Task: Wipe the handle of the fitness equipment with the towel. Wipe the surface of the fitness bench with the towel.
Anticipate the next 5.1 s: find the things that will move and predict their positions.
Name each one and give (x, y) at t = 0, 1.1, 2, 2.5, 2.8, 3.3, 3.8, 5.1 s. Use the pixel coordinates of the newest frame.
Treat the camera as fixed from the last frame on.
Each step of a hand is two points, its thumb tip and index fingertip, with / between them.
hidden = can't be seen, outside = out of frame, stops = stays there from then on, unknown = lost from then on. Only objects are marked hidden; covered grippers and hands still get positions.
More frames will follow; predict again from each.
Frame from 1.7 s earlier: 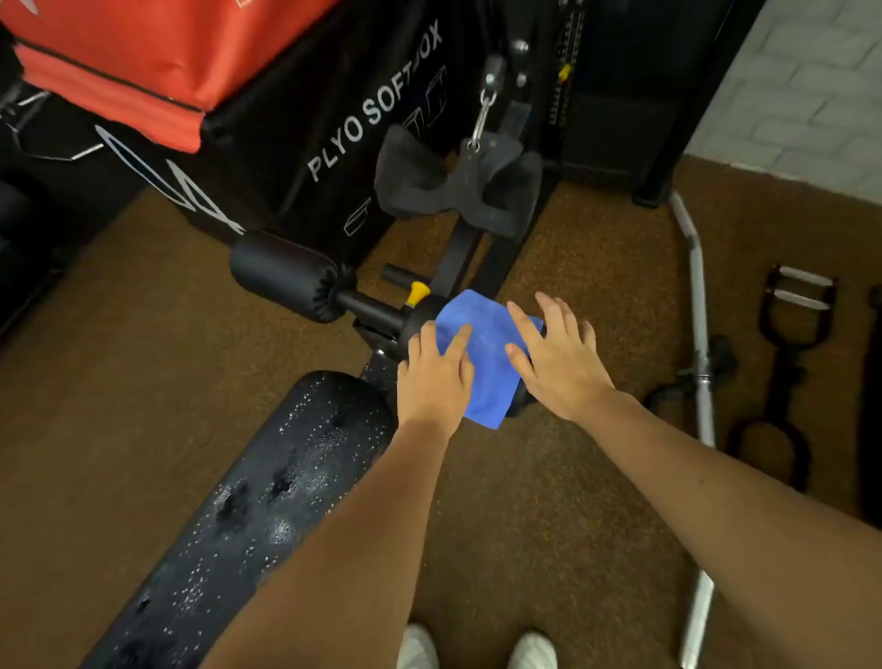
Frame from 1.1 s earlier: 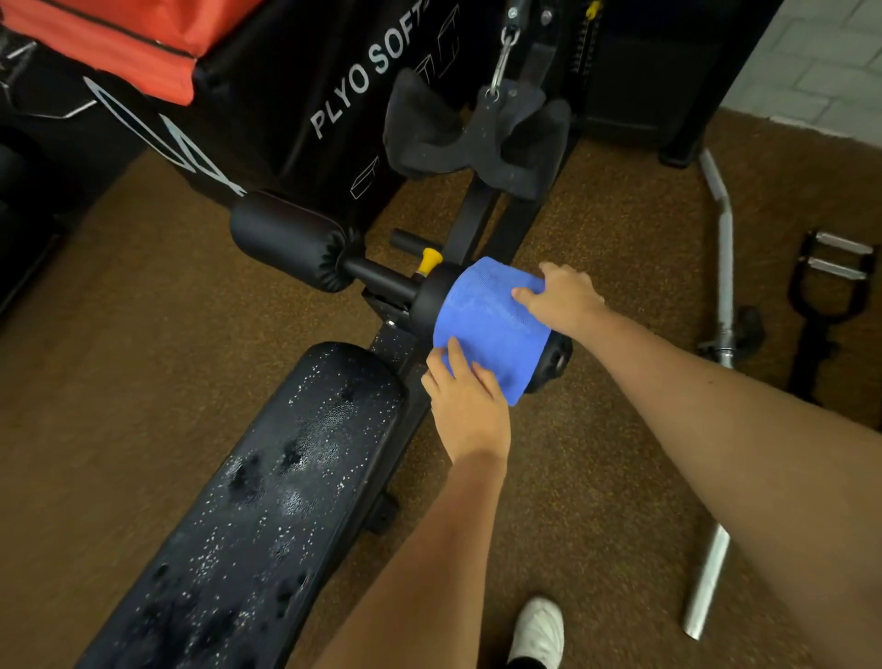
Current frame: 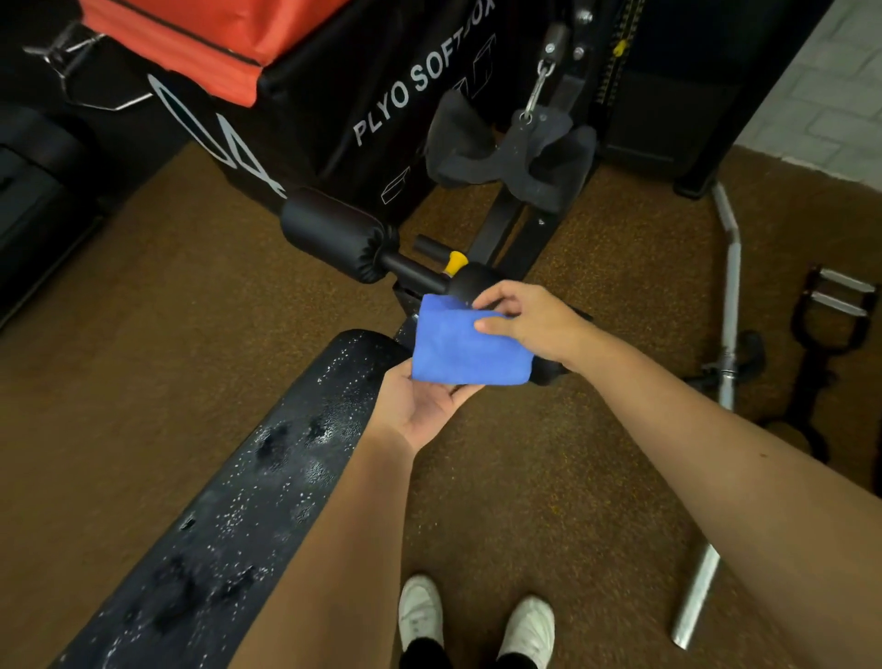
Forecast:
blue microfiber towel: (469, 342) (356, 373) (378, 394) (389, 383) (390, 383) (381, 351) (369, 359) (365, 344)
left hand: (437, 351)/(463, 334) (327, 361)/(327, 360) (361, 393)/(351, 398) (321, 383)/(322, 360) (313, 391)/(313, 366) (313, 391)/(313, 365) (313, 392)/(311, 366) (315, 391)/(304, 369)
right hand: (473, 326)/(472, 309) (379, 358)/(398, 287) (400, 367)/(392, 331) (349, 386)/(385, 355) (366, 396)/(382, 358) (368, 373)/(373, 334) (366, 388)/(362, 349) (362, 365)/(353, 330)

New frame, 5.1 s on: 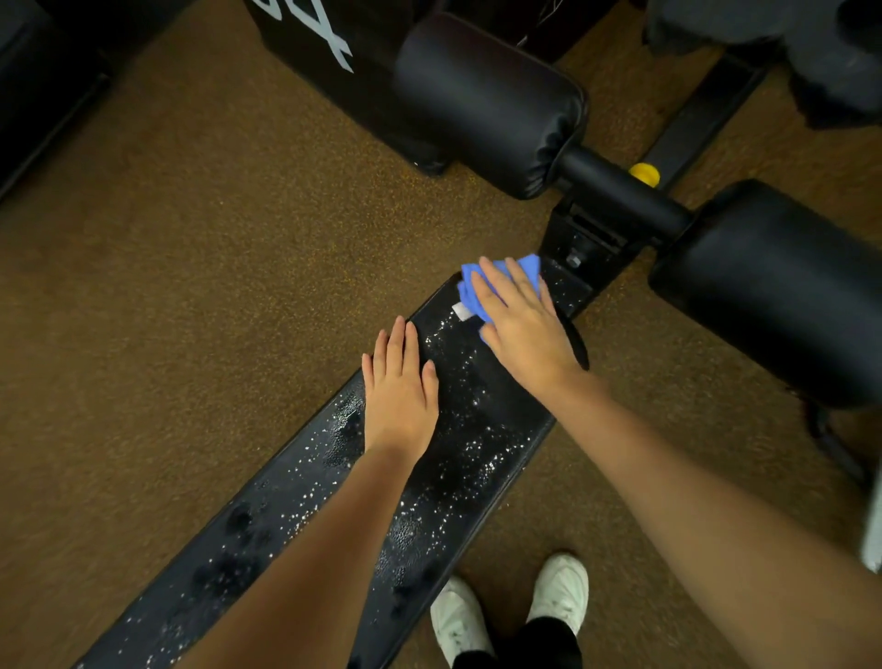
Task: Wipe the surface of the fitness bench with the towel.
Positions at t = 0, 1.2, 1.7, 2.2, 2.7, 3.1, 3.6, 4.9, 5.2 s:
blue microfiber towel: (502, 294) (527, 370) (533, 377) (536, 365) (527, 366) (535, 368) (532, 372) (503, 343) (507, 333)
left hand: (427, 358)/(406, 320) (417, 367)/(406, 329) (414, 369)/(406, 330) (414, 371)/(404, 331) stops
right hand: (490, 324)/(482, 270) (501, 403)/(508, 347) (502, 405)/(517, 350) (511, 394)/(519, 335) (507, 395)/(514, 340) (510, 395)/(522, 340) (505, 404)/(514, 348) (483, 380)/(487, 324) (487, 365)/(490, 309)

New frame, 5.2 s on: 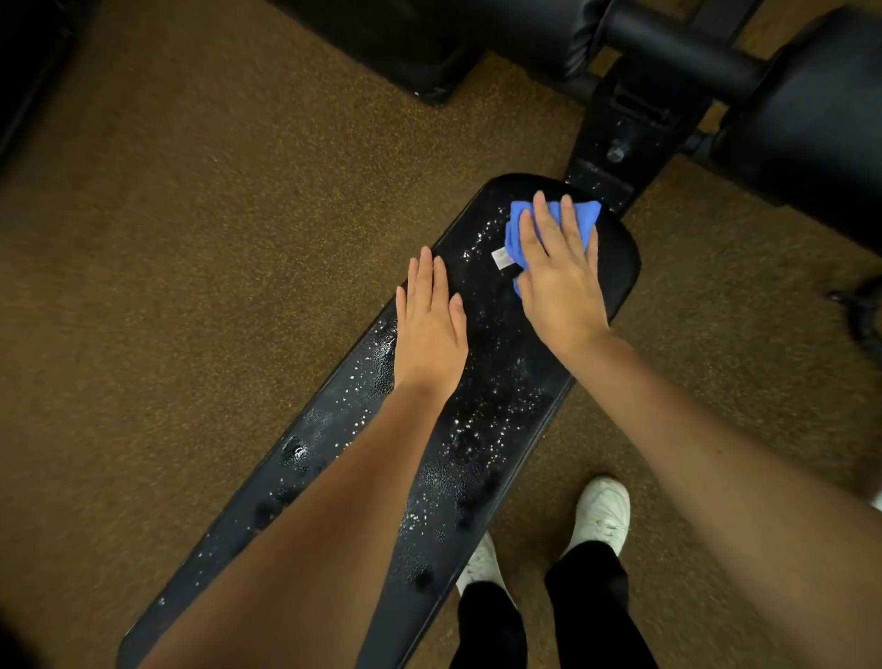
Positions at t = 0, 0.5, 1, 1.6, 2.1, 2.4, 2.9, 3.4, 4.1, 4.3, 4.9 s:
blue microfiber towel: (550, 239) (532, 241) (496, 228) (500, 208) (491, 217) (489, 264) (503, 249) (480, 236) (499, 265) (509, 260) (483, 303)
left hand: (451, 292)/(433, 253) (447, 292)/(429, 254) (438, 294)/(420, 258) (416, 304)/(401, 274) (413, 305)/(401, 274) (413, 306)/(400, 276) (412, 307)/(401, 277) (410, 310)/(400, 281) (416, 321)/(400, 286) (418, 330)/(400, 292) (406, 319)/(391, 284)
right hand: (530, 277)/(530, 215) (521, 288)/(510, 228) (489, 267)/(472, 206) (493, 245)/(479, 185) (478, 250)/(464, 194) (497, 305)/(466, 255) (497, 284)/(480, 229) (468, 261)/(452, 209) (507, 301)/(476, 248) (496, 292)/(482, 236) (469, 345)/(457, 286)

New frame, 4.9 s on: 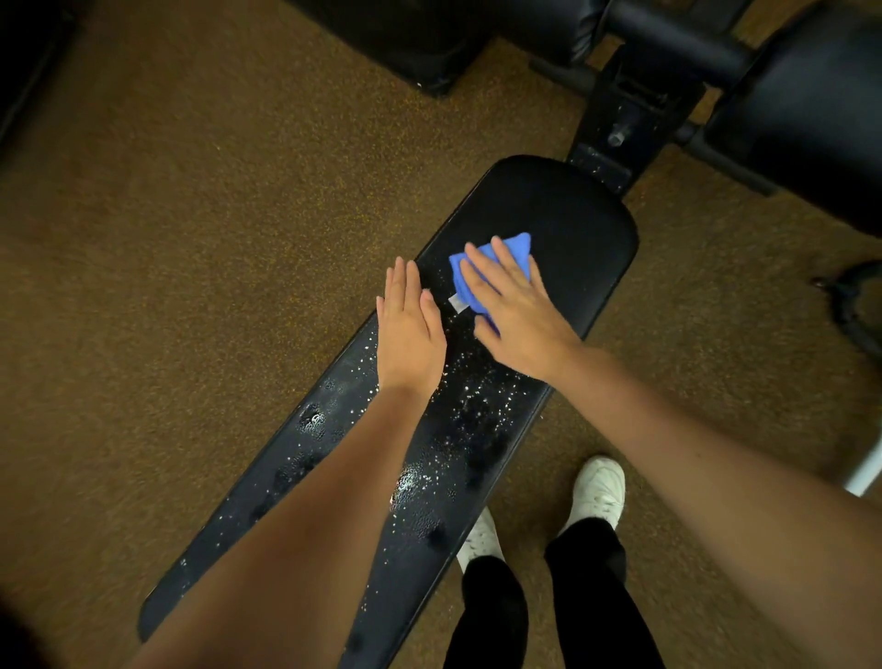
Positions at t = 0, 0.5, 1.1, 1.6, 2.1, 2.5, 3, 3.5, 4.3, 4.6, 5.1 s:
blue microfiber towel: (492, 276) (503, 294) (448, 277) (449, 280) (440, 313) (427, 321) (452, 315) (470, 277) (468, 243) (496, 284) (479, 307)
left hand: (420, 290)/(405, 258) (547, 290)/(500, 256) (478, 268)/(435, 237) (466, 274)/(446, 247) (453, 308)/(439, 276) (439, 315)/(426, 284) (465, 309)/(458, 274) (485, 271)/(479, 236) (479, 233)/(473, 195) (509, 284)/(508, 252) (497, 302)/(489, 268)
right hand: (478, 316)/(467, 261) (584, 269)/(578, 217) (549, 292)/(554, 239) (540, 296)/(547, 243) (535, 297)/(545, 245) (537, 298)/(546, 248) (541, 297)/(547, 247) (557, 300)/(565, 246) (562, 285)/(571, 242) (568, 284)/(572, 243) (569, 287)/(575, 245)

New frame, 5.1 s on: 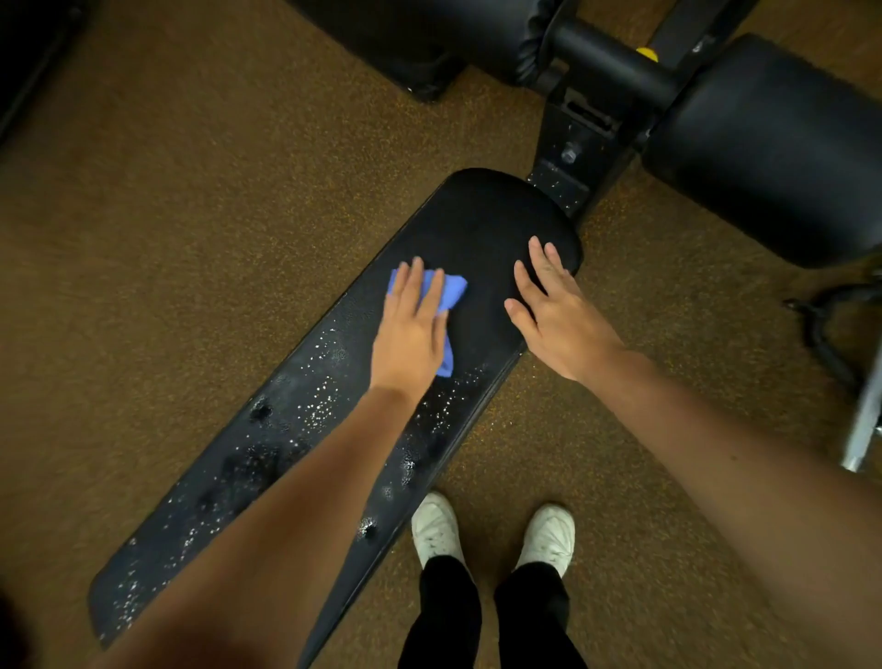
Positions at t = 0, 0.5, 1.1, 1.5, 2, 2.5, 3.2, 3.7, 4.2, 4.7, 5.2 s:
blue microfiber towel: (426, 313) (408, 321) (374, 335) (358, 331) (353, 330) (426, 243) (442, 230) (447, 229) (472, 294) (466, 294) (451, 341)
left hand: (442, 310)/(438, 276) (420, 312)/(413, 276) (384, 326)/(377, 291) (366, 321)/(350, 290) (360, 319)/(342, 289) (435, 233)/(416, 201) (452, 226)/(443, 183) (455, 219)/(448, 180) (489, 272)/(479, 246) (399, 314)/(392, 284) (399, 337)/(393, 304)
right hand: (507, 298)/(519, 258) (487, 326)/(500, 279) (482, 329)/(491, 285) (479, 332)/(491, 285) (478, 332)/(490, 284) (482, 330)/(490, 283) (484, 327)/(491, 283) (487, 321)/(493, 286) (518, 317)/(525, 277) (429, 325)/(442, 260) (432, 375)/(420, 337)

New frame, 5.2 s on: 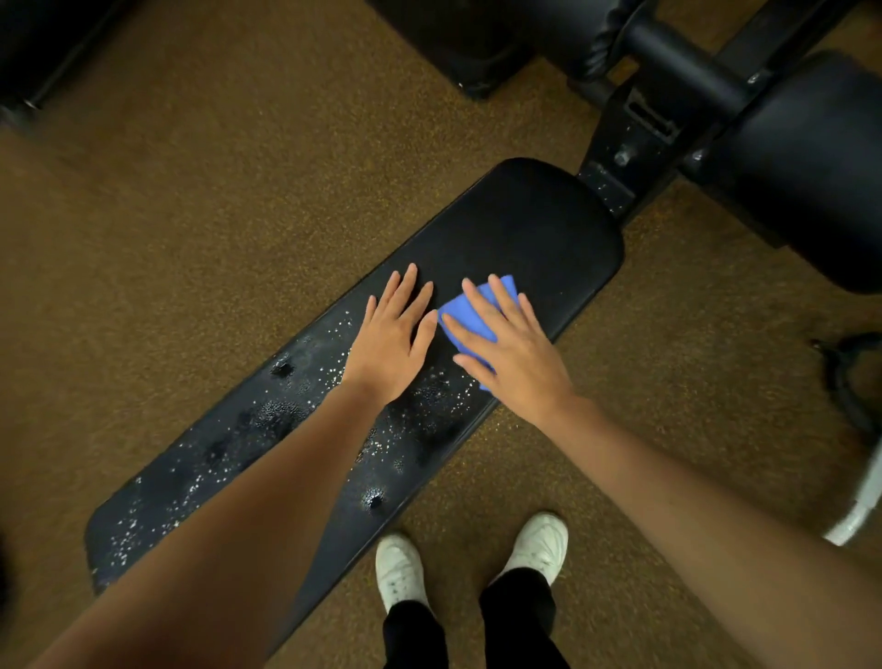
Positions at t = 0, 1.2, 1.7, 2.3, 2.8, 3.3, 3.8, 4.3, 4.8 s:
blue microfiber towel: (482, 323) (520, 310) (491, 339) (469, 381) (473, 375) (476, 348) (442, 331) (408, 290) (389, 274)
left hand: (431, 311)/(428, 279) (420, 311)/(425, 281) (419, 320)/(419, 287) (367, 345)/(362, 309) (358, 358)/(354, 320) (355, 354)/(353, 318) (338, 343)/(328, 310) (337, 343)/(327, 311) (323, 339)/(310, 310)
right hand: (460, 353)/(450, 316) (502, 325)/(499, 292) (477, 357)/(468, 322) (467, 403)/(451, 365) (471, 398)/(458, 355) (468, 370)/(461, 327) (439, 359)/(426, 315) (412, 318)/(393, 282) (394, 309)/(371, 273)

